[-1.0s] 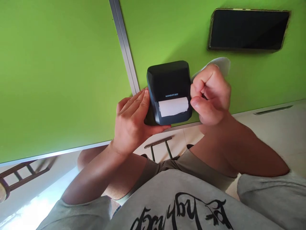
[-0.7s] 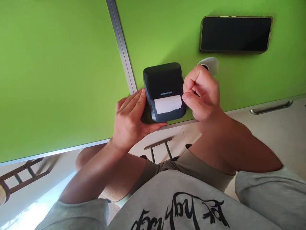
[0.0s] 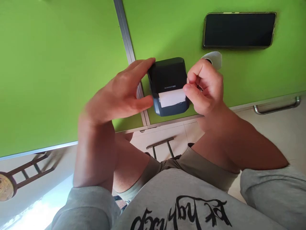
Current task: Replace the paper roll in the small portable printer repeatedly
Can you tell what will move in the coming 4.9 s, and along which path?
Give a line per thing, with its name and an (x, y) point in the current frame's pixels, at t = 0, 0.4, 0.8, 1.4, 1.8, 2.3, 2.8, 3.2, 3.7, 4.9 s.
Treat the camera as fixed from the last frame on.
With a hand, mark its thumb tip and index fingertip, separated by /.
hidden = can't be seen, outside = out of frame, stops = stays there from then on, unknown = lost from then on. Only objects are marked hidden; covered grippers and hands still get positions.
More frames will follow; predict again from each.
left hand: (159, 97)/(155, 61) (167, 93)/(161, 59) (164, 73)/(164, 62) (152, 91)/(153, 65) (151, 89)/(152, 67) (149, 88)/(152, 67) (149, 108)/(153, 89) (163, 123)/(153, 94) (159, 117)/(151, 102) (171, 116)/(153, 83)
right hand: (183, 88)/(189, 90) (182, 88)/(189, 90) (181, 87)/(187, 89) (181, 86)/(186, 91) (180, 85)/(186, 90) (179, 86)/(184, 90) (180, 86)/(183, 89) (178, 86)/(192, 94) (183, 91)/(196, 99) (182, 88)/(193, 98)

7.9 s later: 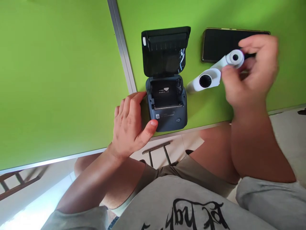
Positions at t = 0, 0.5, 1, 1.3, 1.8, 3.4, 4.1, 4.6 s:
thin white paper roll with wide black core: (204, 82) (205, 83) (186, 84) (169, 84) (168, 85) hidden hidden hidden
left hand: (159, 124)/(148, 95) (159, 125)/(147, 96) (159, 125)/(147, 96) (158, 126)/(148, 95) (157, 126)/(148, 95) (170, 122)/(145, 75) (167, 123)/(160, 84) (170, 120)/(161, 83)
right hand: (223, 74)/(233, 49) (192, 85)/(199, 74) unknown

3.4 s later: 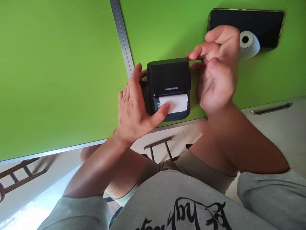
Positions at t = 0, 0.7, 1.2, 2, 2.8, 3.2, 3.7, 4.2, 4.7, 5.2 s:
left hand: (172, 112)/(145, 61) (169, 112)/(162, 72) (172, 109)/(162, 71) (172, 110)/(162, 73) (172, 129)/(151, 78) (170, 127)/(150, 84) (171, 130)/(154, 86) (158, 111)/(151, 88) (166, 111)/(152, 88) (168, 114)/(153, 89)

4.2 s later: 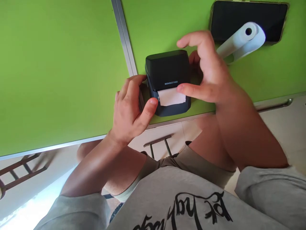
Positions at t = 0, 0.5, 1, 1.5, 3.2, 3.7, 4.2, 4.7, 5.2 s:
black portable label printer: (168, 83) (169, 83) (171, 83) (169, 77) (167, 75) (169, 76) (167, 76) (168, 76) (167, 79)
thick white paper roll with narrow core: (241, 42) (241, 42) (241, 42) (241, 42) (241, 42) (241, 42) (241, 42) (240, 40) (180, 59)
thin white paper roll with wide black core: hidden hidden (170, 84) (170, 84) (226, 64) (203, 65) stops
left hand: (158, 103)/(151, 81) (166, 104)/(152, 81) (168, 107)/(153, 82) (168, 107)/(151, 82) (154, 97)/(149, 78) (157, 98)/(149, 77) (158, 99)/(149, 78) (159, 98)/(149, 78) (166, 99)/(150, 78)
right hand: (176, 89)/(172, 49) (176, 85)/(181, 55) (187, 87)/(187, 44) (194, 21)/(214, 38) (201, 73)/(210, 73) (190, 77)/(202, 55) (252, 46)/(286, 7) (223, 46)/(253, 20) (182, 63)/(182, 38)

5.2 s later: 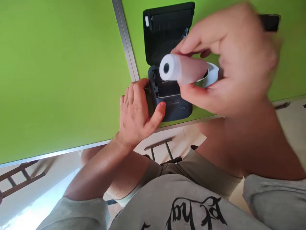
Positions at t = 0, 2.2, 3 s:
thick white paper roll with narrow core: (183, 68) (175, 94) hidden
left hand: (169, 106)/(154, 85) (177, 111)/(153, 82) (176, 111)/(165, 74)
right hand: (185, 73)/(185, 51) (220, 55)/outside (177, 82)/(171, 66)

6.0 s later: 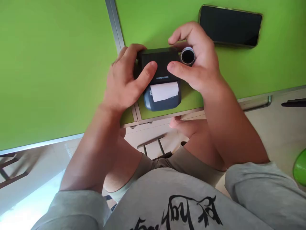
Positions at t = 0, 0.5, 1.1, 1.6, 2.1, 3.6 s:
left hand: (161, 63)/(150, 53) (163, 72)/(152, 59) (161, 71)/(150, 57) (144, 58)/(146, 54) (152, 82)/(148, 65) (170, 113)/(146, 70)
right hand: (167, 72)/(169, 47) (168, 79)/(162, 53) (169, 72)/(167, 56) (182, 80)/(176, 68) (178, 81)/(170, 75) (176, 76)/(171, 60)

